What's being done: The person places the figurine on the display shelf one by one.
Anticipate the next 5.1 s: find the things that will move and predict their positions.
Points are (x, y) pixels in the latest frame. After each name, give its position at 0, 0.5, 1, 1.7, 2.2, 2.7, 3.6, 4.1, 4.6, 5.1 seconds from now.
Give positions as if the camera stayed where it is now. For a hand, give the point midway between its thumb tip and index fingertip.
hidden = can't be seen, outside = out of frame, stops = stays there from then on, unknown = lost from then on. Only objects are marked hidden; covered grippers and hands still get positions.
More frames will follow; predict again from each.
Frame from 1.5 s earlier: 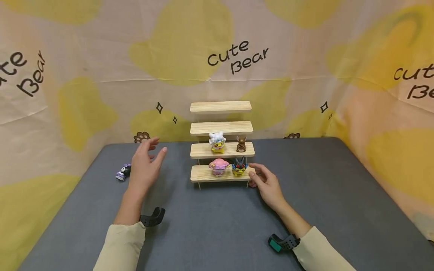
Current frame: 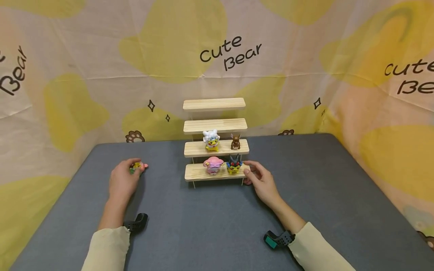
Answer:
pink-hooded green and yellow figurine: (138, 167) (149, 171) (152, 172) (153, 174) (157, 171) (159, 166) (169, 135) (194, 118) (217, 110) (227, 109)
left hand: (137, 163) (145, 164) (149, 163) (154, 168) (157, 167) (160, 165) (171, 134) (196, 118) (219, 111) (230, 110)

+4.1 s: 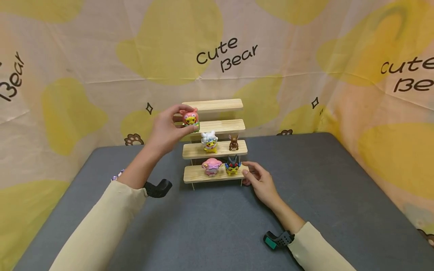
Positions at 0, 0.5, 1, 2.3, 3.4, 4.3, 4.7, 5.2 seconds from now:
pink-hooded green and yellow figurine: (191, 120) (213, 112) (224, 110) (231, 116) stops
left hand: (194, 120) (216, 112) (227, 111) (234, 116) (233, 115) (190, 121) (165, 132) (130, 146)

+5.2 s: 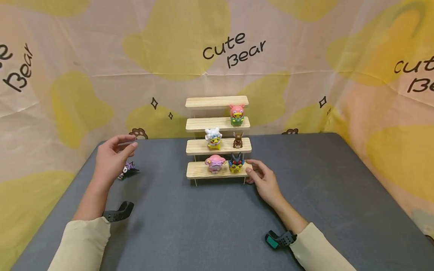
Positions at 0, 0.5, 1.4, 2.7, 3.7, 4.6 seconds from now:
purple and black Kuromi figurine: (127, 169) (127, 169) (127, 168) (135, 167) (145, 158) (176, 118)
left hand: (134, 141) (114, 150) (125, 163) (135, 164) (145, 156) (177, 118)

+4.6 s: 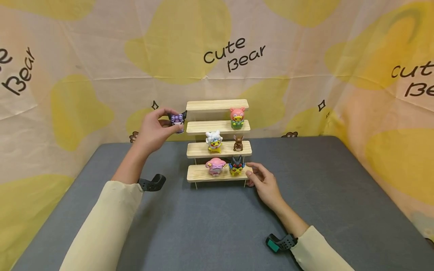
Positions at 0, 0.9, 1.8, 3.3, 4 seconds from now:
purple and black Kuromi figurine: (177, 121) (209, 112) (212, 117) stops
left hand: (178, 121) (209, 113) (212, 117) (179, 143) (177, 145)
right hand: (243, 168) (243, 168) (243, 168) (244, 168) (258, 153)

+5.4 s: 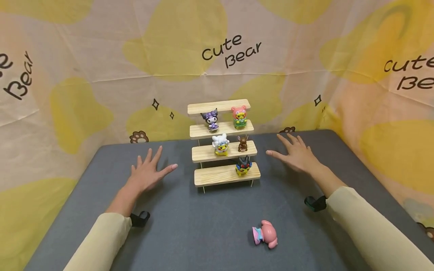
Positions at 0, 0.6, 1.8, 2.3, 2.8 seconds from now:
pink long-eared figurine: (266, 234) (266, 234) (239, 206) (232, 209) (227, 199)
right hand: (271, 143) (257, 160) (229, 207) (231, 196) (233, 193)

